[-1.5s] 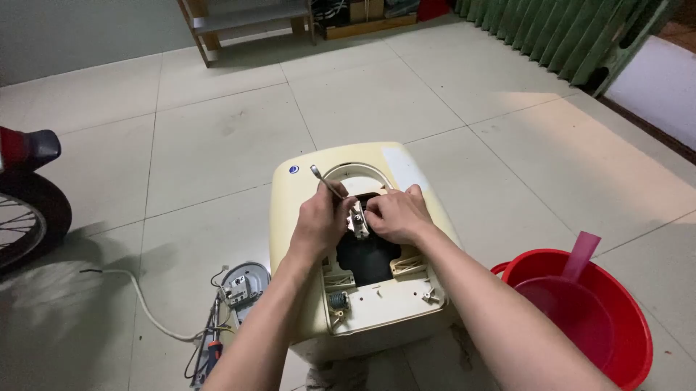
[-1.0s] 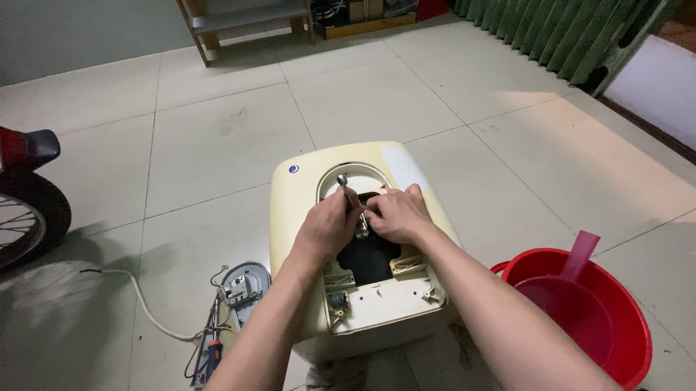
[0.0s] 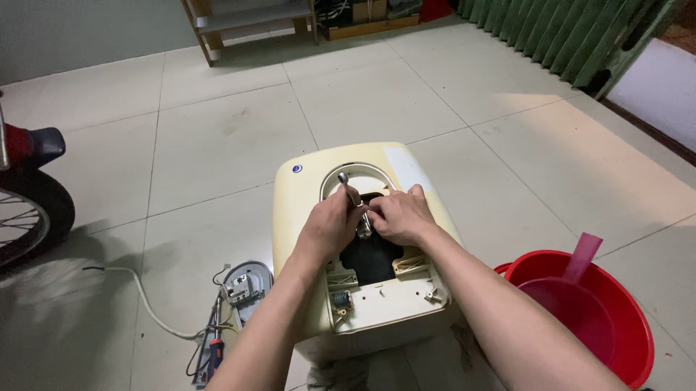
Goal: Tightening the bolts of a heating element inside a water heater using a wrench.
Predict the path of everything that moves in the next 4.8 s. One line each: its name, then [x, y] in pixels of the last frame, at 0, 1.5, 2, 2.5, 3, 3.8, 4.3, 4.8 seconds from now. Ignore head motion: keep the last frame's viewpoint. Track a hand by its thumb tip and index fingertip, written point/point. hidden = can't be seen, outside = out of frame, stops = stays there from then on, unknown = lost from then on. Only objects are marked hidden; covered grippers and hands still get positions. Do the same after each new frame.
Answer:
silver metal wrench: [351, 194] [350, 192] [347, 189] [333, 186] [332, 185] [350, 200] [344, 195] [342, 194]
left hand: [363, 211]/[355, 203] [362, 211]/[355, 201] [357, 209]/[355, 202] [353, 196]/[342, 191] [353, 191]/[341, 192] [357, 202]/[350, 202] stops
right hand: [370, 213]/[380, 222] [373, 210]/[379, 223] [373, 209]/[376, 221] [368, 215]/[367, 200] [362, 219]/[362, 213] [368, 219]/[360, 199] stops

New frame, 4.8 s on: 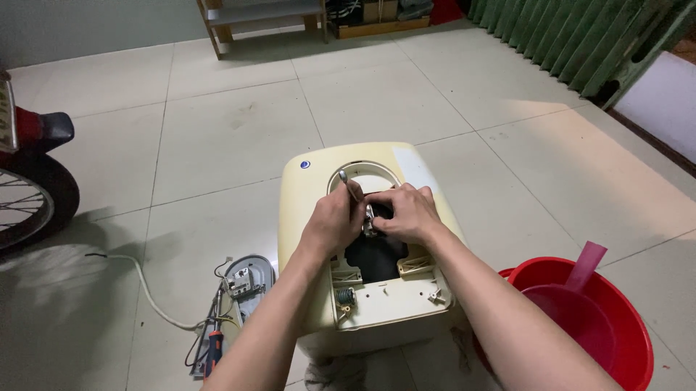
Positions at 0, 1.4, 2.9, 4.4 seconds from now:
left hand: [363, 203]/[357, 197] [370, 207]/[361, 202] [373, 214]/[365, 204] [367, 201]/[358, 197]

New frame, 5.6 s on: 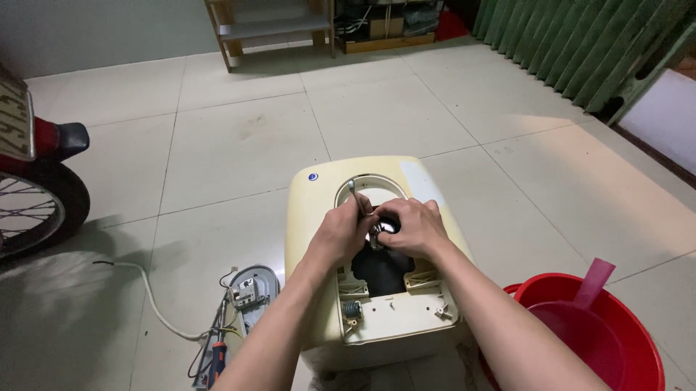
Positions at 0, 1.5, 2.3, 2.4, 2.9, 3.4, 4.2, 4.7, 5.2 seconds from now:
silver metal wrench: [358, 202] [368, 207] [363, 206] [363, 206] [365, 206] [365, 206] [360, 204] [334, 194] [356, 204]
left hand: [371, 221]/[367, 215] [379, 223]/[369, 216] [373, 222]/[371, 216] [373, 222]/[370, 217] [377, 219]/[370, 215] [375, 216]/[367, 215] [372, 219]/[366, 215] [353, 198]/[344, 201] [370, 217]/[364, 213]

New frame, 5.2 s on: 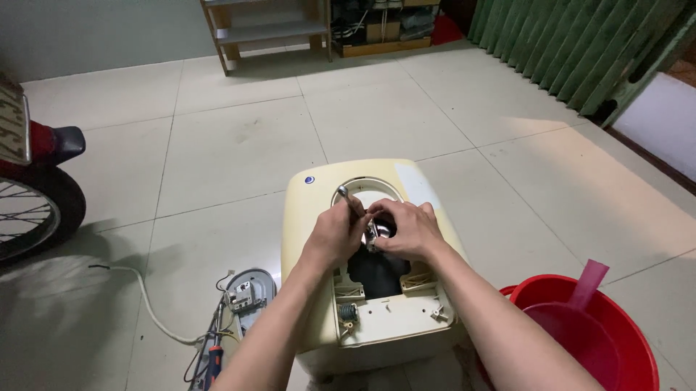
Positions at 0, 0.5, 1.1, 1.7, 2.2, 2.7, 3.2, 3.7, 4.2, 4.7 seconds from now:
silver metal wrench: [352, 207] [358, 212] [343, 203] [353, 209] [359, 214] [360, 213] [322, 196] [330, 201] [334, 202] [357, 213]
left hand: [367, 220]/[360, 216] [369, 228]/[365, 219] [365, 211]/[353, 207] [370, 222]/[360, 215] [372, 224]/[365, 220] [371, 222]/[362, 220] [343, 199]/[337, 203] [353, 205]/[346, 206] [355, 208]/[348, 210] [371, 226]/[363, 220]
right hand: [378, 241]/[370, 215] [379, 241]/[371, 217] [376, 235]/[371, 225] [377, 239]/[373, 222] [381, 239]/[373, 225] [380, 224]/[378, 206] [416, 202]/[415, 190] [373, 242]/[369, 225] [372, 236]/[369, 228] [388, 229]/[380, 211]

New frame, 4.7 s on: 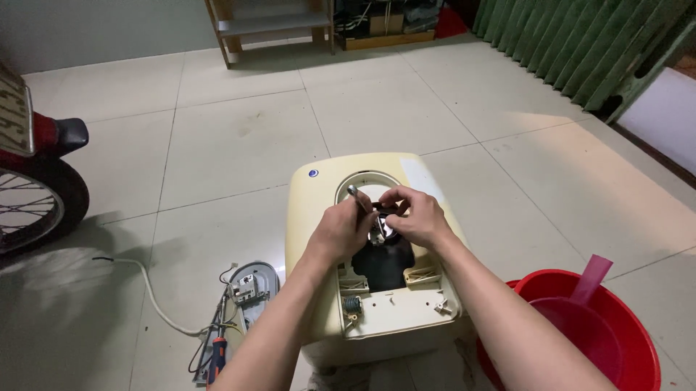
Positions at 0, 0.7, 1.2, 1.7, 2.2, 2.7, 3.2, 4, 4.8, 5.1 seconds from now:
silver metal wrench: [361, 205] [373, 213] [355, 202] [375, 210] [357, 204] [370, 208] [350, 198] [361, 204] [359, 204] [356, 200]

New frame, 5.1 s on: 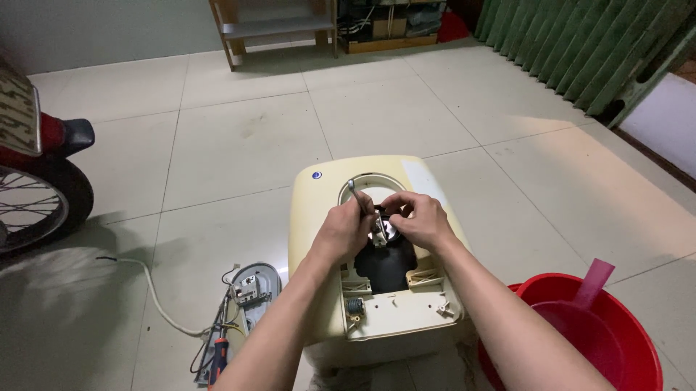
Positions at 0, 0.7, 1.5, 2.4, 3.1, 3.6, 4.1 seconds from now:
silver metal wrench: [359, 202] [376, 212] [377, 213] [343, 195] [359, 205] [363, 206] [356, 202]
left hand: [371, 219]/[370, 214] [381, 227]/[374, 220] [381, 225]/[373, 223] [368, 201]/[358, 199] [377, 214]/[366, 211] [371, 219]/[369, 212] [370, 212]/[364, 207]
right hand: [397, 220]/[385, 208] [398, 218]/[386, 207] [397, 219]/[386, 208] [378, 229]/[376, 222] [394, 222]/[382, 210] stops

